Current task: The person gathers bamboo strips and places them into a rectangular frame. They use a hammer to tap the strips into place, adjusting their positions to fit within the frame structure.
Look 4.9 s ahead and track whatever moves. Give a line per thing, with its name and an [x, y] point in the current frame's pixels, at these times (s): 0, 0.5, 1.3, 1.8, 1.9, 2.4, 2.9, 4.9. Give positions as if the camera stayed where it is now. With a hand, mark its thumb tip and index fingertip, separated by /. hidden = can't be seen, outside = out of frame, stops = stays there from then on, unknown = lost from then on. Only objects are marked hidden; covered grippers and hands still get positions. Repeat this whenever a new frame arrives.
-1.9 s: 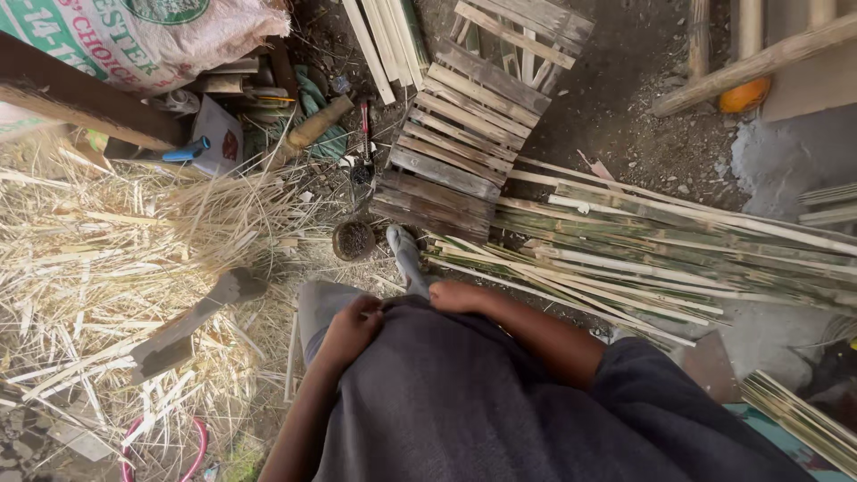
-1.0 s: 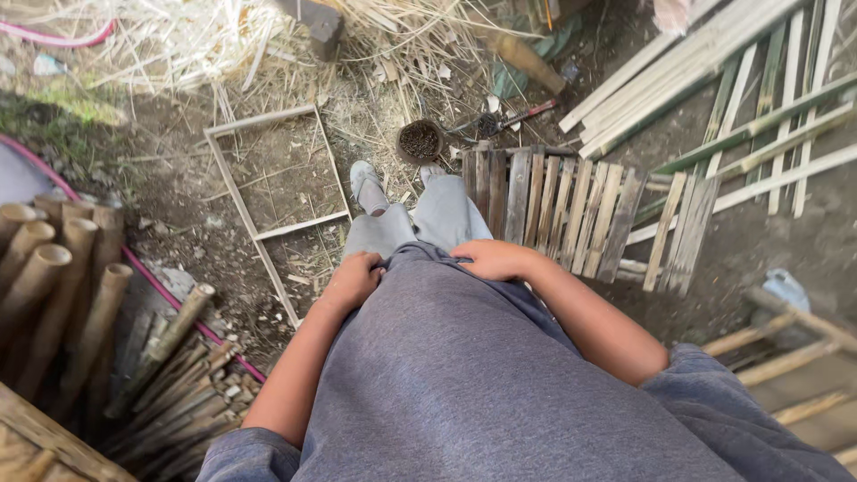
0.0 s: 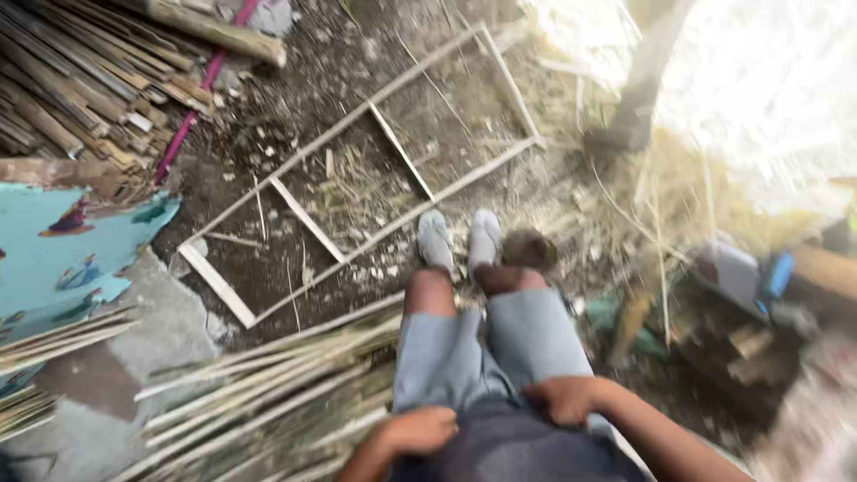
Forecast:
left hand: [458, 419]/[459, 422] [350, 252]/[349, 243] [391, 337]/[388, 331] [385, 330]/[378, 332] [385, 330]/[379, 331] [381, 320]/[371, 328] [383, 329]/[374, 324] [308, 292]/[309, 288]
right hand: [559, 413]/[523, 401] [414, 209]/[407, 199] [383, 364]/[377, 348] [337, 406]/[328, 400] [341, 416]/[332, 410] [302, 446]/[297, 442] [325, 402]/[324, 391] unknown

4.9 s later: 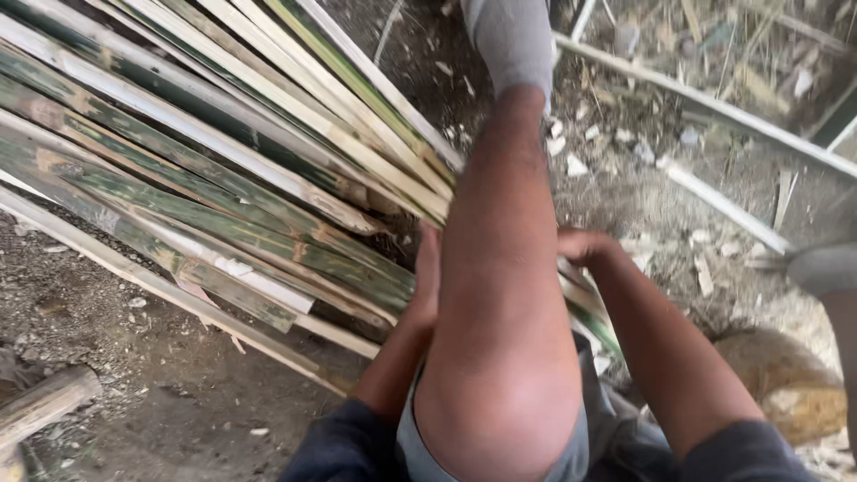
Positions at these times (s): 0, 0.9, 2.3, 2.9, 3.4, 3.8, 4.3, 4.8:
bundle of bamboo strips: [308, 80] [211, 56] outside hidden hidden outside [715, 219] [836, 5]
left hand: outside [332, 149]/[388, 123] [439, 245]/[445, 132] [579, 310]/[544, 126] unknown

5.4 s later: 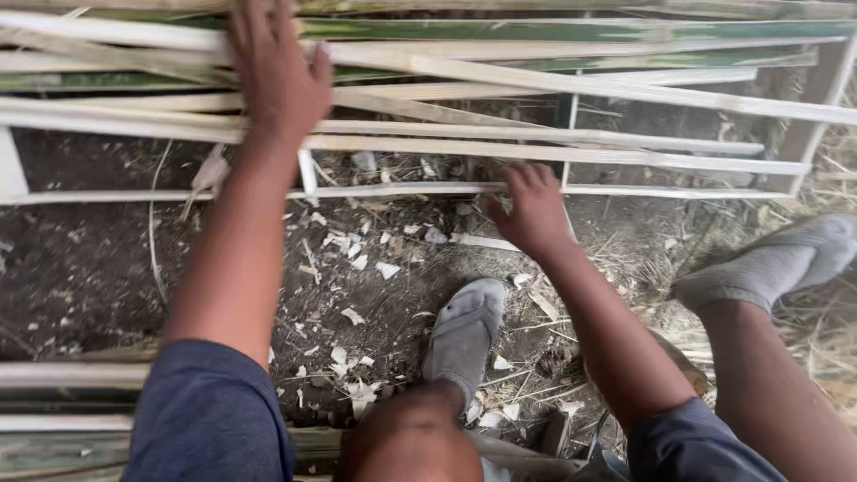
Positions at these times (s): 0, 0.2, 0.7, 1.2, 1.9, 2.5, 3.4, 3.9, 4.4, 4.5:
bundle of bamboo strips: [415, 78] [445, 206] stops
rectangular bamboo frame: [428, 127] [439, 107] [443, 111] [377, 199] [283, 256] stops
round container of nails: [676, 368] [676, 368] [676, 368] [676, 368] [665, 377] [755, 391] hidden hidden hidden hidden
left hand: [326, 57]/[290, 5] [398, 199]/[388, 169] [367, 199]/[363, 192] [307, 270]/[301, 269] outside [607, 464]/[671, 432] [579, 444]/[586, 424] outside outside outside
right hand: [489, 201]/[502, 169] [529, 203]/[533, 174] [556, 194]/[577, 185] [507, 270]/[514, 258] [595, 365]/[620, 352] [687, 388]/[692, 388] outside outside outside outside

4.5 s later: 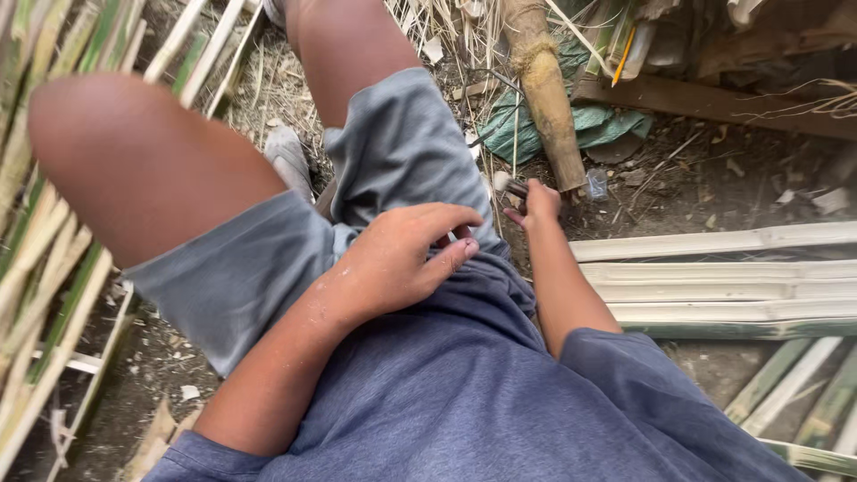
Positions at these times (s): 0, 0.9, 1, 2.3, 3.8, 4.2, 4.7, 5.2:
claw hammer with red and black handle: [525, 191] [559, 139] [449, 176] [409, 124] [267, 69] stops
green bamboo strip: hidden hidden hidden hidden [133, 255] [171, 227] [155, 200] [166, 222]
left hand: [472, 248]/[478, 221] [276, 231]/[279, 181] [347, 173]/[331, 102] [446, 106]/[436, 99] [206, 208]/[174, 187] [203, 208]/[180, 188] [200, 181]/[183, 163] [201, 212]/[182, 199]
right hand: [529, 169]/[522, 178] [585, 146]/[570, 132] [504, 171]/[499, 116] [545, 79]/[578, 56] [296, 28]/[311, 15] [309, 38]/[316, 19] [276, 35]/[273, 34] [284, 51]/[285, 47]

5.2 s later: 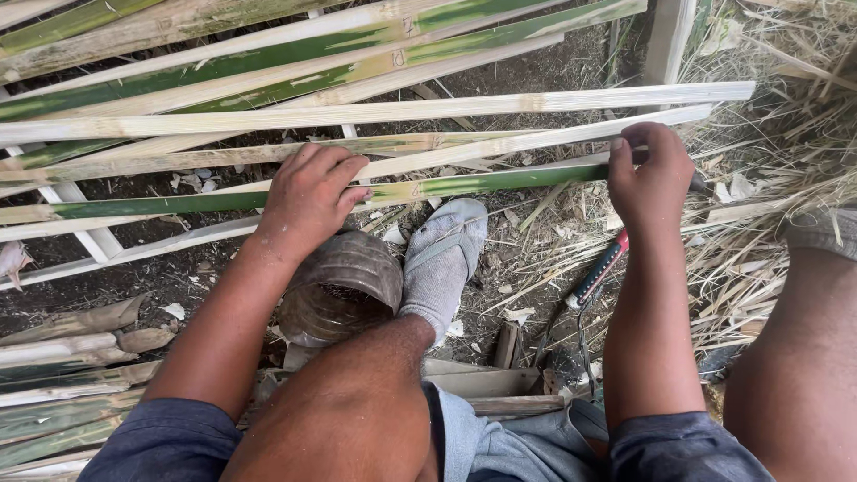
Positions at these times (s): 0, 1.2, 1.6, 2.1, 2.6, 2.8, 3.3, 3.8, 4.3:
left hand: [365, 196]/[362, 163] [355, 210]/[363, 191] [351, 204]/[359, 189] [360, 187]/[363, 156] [356, 160]/[318, 100] [311, 125]/[286, 88] [300, 140]/[286, 112] [281, 139]/[263, 110] [272, 138]/[253, 117]
right hand: [618, 141]/[624, 139] [545, 169]/[546, 139] [552, 129]/[565, 127] [526, 154]/[556, 119] [520, 84]/[528, 59] [526, 94]/[534, 69] [505, 76]/[506, 58] [488, 72]/[494, 65] [516, 69]/[526, 67]

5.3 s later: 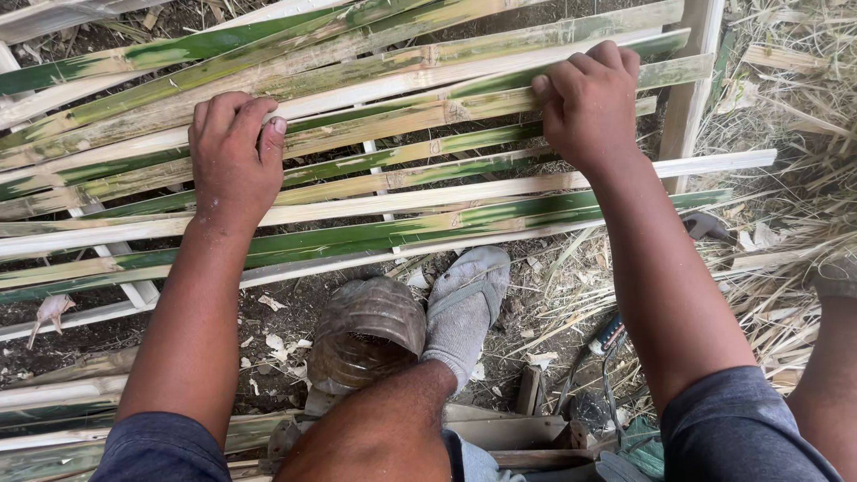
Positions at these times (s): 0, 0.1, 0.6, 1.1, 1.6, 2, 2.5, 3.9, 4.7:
bundle of bamboo strips: [375, 114] [375, 114] [377, 142] [376, 217] [343, 149] [351, 162] stops
claw hammer with red and black handle: [636, 305] [636, 305] [636, 305] [636, 305] [636, 305] [636, 305] [636, 305] hidden [710, 319]
yellowish bamboo strip: [341, 78] [341, 78] [381, 144] [380, 218] [367, 175] [370, 234] [349, 249] [245, 222] [245, 222]
left hand: [281, 126]/[273, 110] [283, 129]/[275, 111] [270, 185]/[250, 159] [335, 268]/[305, 212] [327, 202]/[295, 160] [322, 257]/[294, 229] [331, 256]/[320, 229] [424, 303]/[418, 286] [562, 265]/[568, 250]
right hand: [544, 80]/[553, 91] [543, 80]/[555, 98] [559, 117]/[596, 89] [532, 225]/[564, 193] [532, 170]/[584, 130] [559, 196]/[573, 182] [567, 227]/[579, 196] [719, 383]/[718, 364] [640, 336]/[634, 332]

